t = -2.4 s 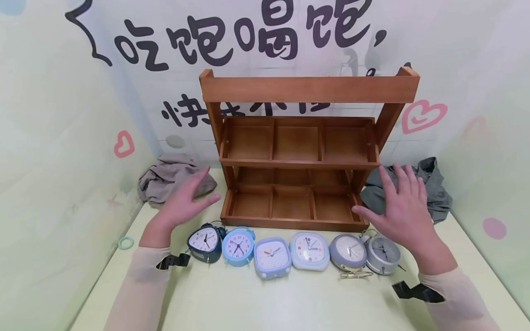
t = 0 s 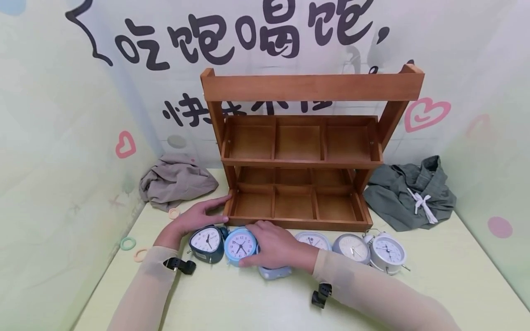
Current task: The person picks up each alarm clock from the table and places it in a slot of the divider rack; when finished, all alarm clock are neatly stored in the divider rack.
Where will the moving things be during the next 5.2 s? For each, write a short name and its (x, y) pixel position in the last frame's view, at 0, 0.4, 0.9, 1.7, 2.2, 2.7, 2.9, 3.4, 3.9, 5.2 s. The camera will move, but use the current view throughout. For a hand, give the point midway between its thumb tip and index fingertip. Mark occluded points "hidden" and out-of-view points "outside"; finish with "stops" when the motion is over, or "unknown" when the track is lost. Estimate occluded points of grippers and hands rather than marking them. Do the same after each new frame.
light blue round twin-bell alarm clock: (241, 246) (240, 246) (241, 243) (253, 200) stops
periwinkle square alarm clock: (275, 271) (275, 271) (275, 271) (275, 271) (275, 271) (275, 271) (275, 271) (275, 271) (275, 271) (273, 259)
right hand: (241, 246) (240, 248) (241, 245) (254, 204) (252, 199) (253, 201) (252, 202) (254, 193) (264, 221) (272, 260)

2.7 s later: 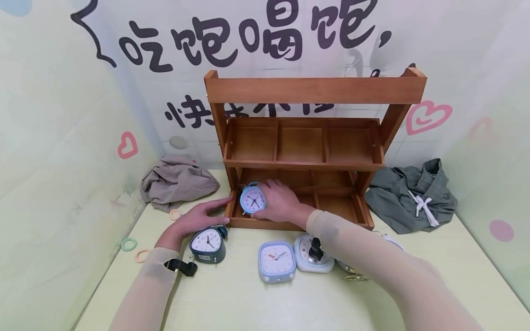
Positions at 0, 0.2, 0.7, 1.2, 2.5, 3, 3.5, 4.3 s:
periwinkle square alarm clock: (277, 261) (277, 261) (277, 261) (277, 261) (277, 261) (276, 261) (284, 233) (293, 198)
right hand: (254, 202) (254, 203) (256, 194) (266, 223) (274, 262) (273, 265) (281, 235) (291, 200)

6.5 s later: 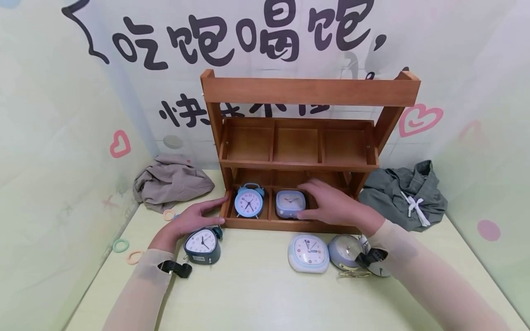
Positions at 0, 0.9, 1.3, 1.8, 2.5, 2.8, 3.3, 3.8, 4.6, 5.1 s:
pale white rounded-square alarm clock: (309, 253) (309, 253) (310, 253) (310, 255) (319, 230) (334, 215) (337, 205) (333, 204) stops
right hand: (299, 203) (307, 251) (306, 255) (304, 257) (317, 232) (331, 217) (335, 206) (332, 205) (327, 209) (327, 209)

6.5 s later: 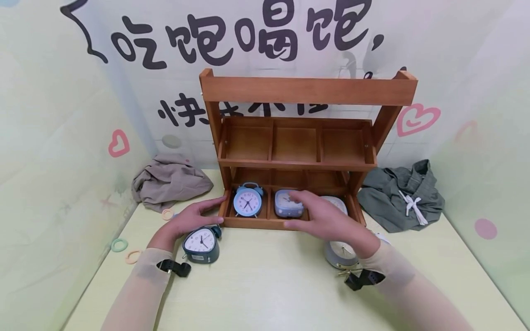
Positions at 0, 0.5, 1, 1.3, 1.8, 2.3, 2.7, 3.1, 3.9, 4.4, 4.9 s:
dark teal triangular alarm clock: (201, 244) (201, 244) (201, 244) (201, 244) (201, 244) (205, 246) (224, 251) (224, 250) (241, 240) (249, 159) (245, 138)
right hand: (286, 210) (250, 235) (220, 249) (213, 250) (206, 247) (208, 247) (227, 251) (222, 251) (239, 241) (248, 161) (244, 137)

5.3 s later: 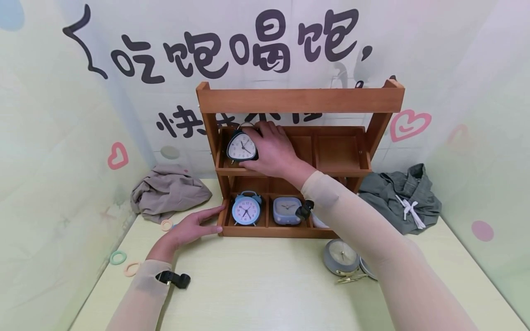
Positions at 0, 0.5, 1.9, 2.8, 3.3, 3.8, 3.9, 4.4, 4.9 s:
right hand: (242, 146) (241, 146) (262, 153) (320, 227) (331, 246) (337, 255) (338, 256) (337, 258) (333, 258)

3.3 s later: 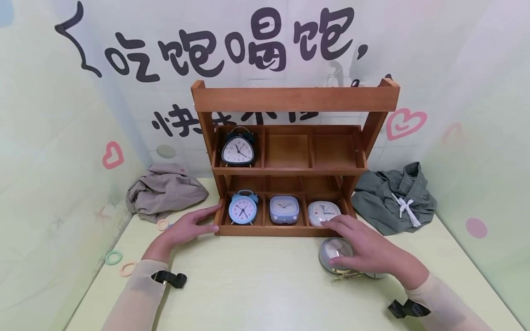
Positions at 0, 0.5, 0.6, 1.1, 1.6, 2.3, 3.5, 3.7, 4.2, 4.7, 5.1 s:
grey round alarm clock with gold stand: (336, 256) (338, 255) (338, 255) (338, 256) (333, 256) (319, 203) (287, 144) (286, 144) (283, 148) stops
right hand: (327, 245) (333, 253) (334, 254) (334, 256) (329, 257) (315, 207) (283, 141) (281, 141) (277, 142) (283, 141) (324, 156)

